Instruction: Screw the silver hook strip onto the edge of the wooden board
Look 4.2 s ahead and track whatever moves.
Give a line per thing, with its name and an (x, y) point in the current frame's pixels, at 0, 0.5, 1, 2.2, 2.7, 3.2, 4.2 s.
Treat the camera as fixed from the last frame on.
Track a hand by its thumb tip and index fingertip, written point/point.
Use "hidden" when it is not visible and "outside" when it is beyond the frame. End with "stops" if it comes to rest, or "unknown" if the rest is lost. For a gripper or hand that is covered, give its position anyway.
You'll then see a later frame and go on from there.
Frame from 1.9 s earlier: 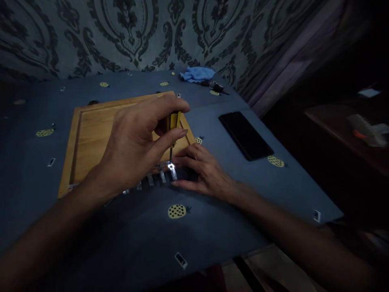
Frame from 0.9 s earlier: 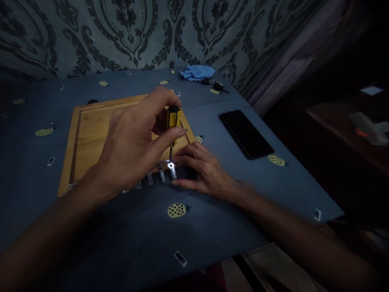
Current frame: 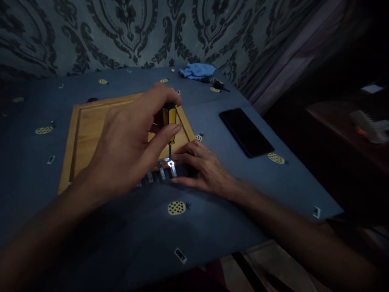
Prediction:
left hand: (180, 125)/(182, 107) (184, 130)/(188, 110) (184, 133)/(191, 108) (179, 127)/(194, 93) (182, 130)/(188, 104) (183, 133)/(189, 108) (184, 131)/(190, 110)

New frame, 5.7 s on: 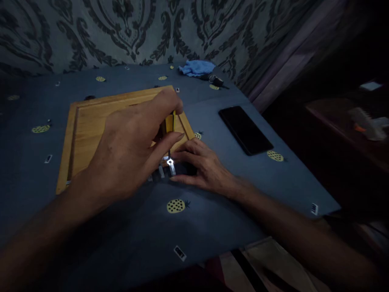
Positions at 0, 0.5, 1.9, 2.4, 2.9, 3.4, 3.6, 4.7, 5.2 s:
yellow and black screwdriver: (170, 131) (173, 130) (176, 130) (159, 118) (167, 129) (171, 130) (173, 130) (170, 129) (134, 117)
left hand: (180, 132)/(179, 115) (180, 133)/(185, 113) (177, 129)/(196, 105) (175, 118)/(180, 86) (178, 130)/(188, 104) (174, 131)/(188, 112) (174, 131)/(191, 114) (175, 130)/(196, 107) (157, 119)/(170, 87)

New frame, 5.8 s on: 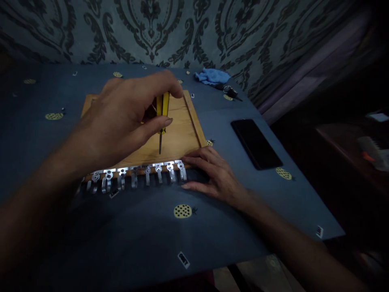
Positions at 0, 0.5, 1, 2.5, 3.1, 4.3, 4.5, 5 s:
yellow and black screwdriver: (162, 118) (142, 127) (135, 143) (138, 142) stops
left hand: (175, 122)/(182, 98) (148, 120)/(145, 114) (134, 141)/(134, 133) unknown
right hand: (182, 187)/(180, 161) (183, 181)/(179, 160) (183, 179)/(179, 161) (192, 166)/(183, 157) (178, 182)/(178, 163) (193, 176)/(192, 183) (201, 172)/(201, 180) (205, 167)/(204, 174)

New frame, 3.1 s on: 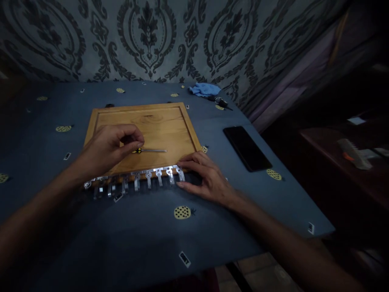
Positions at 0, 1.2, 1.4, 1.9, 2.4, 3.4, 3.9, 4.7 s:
small metal screw: hidden hidden (193, 173) (197, 169) (199, 166) (180, 165) (180, 166) hidden
left hand: (142, 143)/(141, 146) (188, 180)/(190, 183) (190, 177)/(193, 173) (195, 171)/(198, 170) (195, 164)/(196, 168) (178, 164)/(176, 167) stops
right hand: (177, 184)/(176, 167) (189, 176)/(188, 183) (194, 173)/(195, 180) (198, 168)/(197, 174) (199, 165)/(197, 170) (178, 185)/(178, 164) stops

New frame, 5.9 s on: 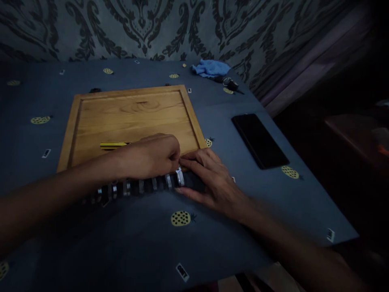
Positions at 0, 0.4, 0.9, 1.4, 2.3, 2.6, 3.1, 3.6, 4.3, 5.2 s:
yellow and black screwdriver: (125, 145) (125, 145) (125, 145) (132, 145) (134, 139) (149, 138) (152, 134) (164, 136) (169, 142) (165, 139)
left hand: (175, 165)/(174, 166) (177, 165)/(174, 165) (179, 160)/(173, 163) (139, 147)/(141, 141) (129, 140)/(124, 141) (160, 135)/(144, 128) (170, 131)/(155, 114) (173, 135)/(173, 109) (178, 141)/(182, 119) (176, 140)/(176, 113)
right hand: (174, 189)/(174, 165) (174, 189)/(174, 165) (174, 189)/(174, 163) (176, 192)/(174, 161) (175, 190)/(175, 162) (175, 190)/(174, 163) (176, 190)/(175, 163) (175, 190)/(174, 163) (175, 191)/(174, 163) (182, 191)/(178, 159)

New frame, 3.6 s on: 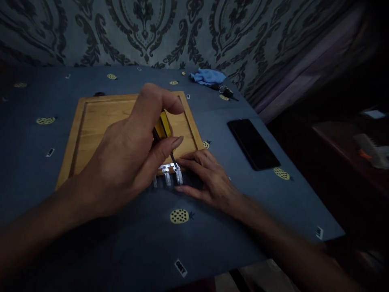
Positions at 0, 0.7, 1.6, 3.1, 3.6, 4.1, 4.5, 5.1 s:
yellow and black screwdriver: (167, 136) (171, 141) (168, 138) (230, 158) (223, 158) (226, 158) (222, 158) (221, 158)
left hand: (175, 135)/(176, 113) (179, 140)/(182, 121) (177, 139)/(178, 116) (179, 183)/(170, 169) stops
right hand: (175, 188)/(174, 163) (175, 190)/(174, 163) (181, 188)/(177, 159) (215, 160)/(209, 156) (211, 161)/(205, 161) (215, 160)/(207, 159) (210, 161)/(203, 158) (209, 162)/(203, 158)

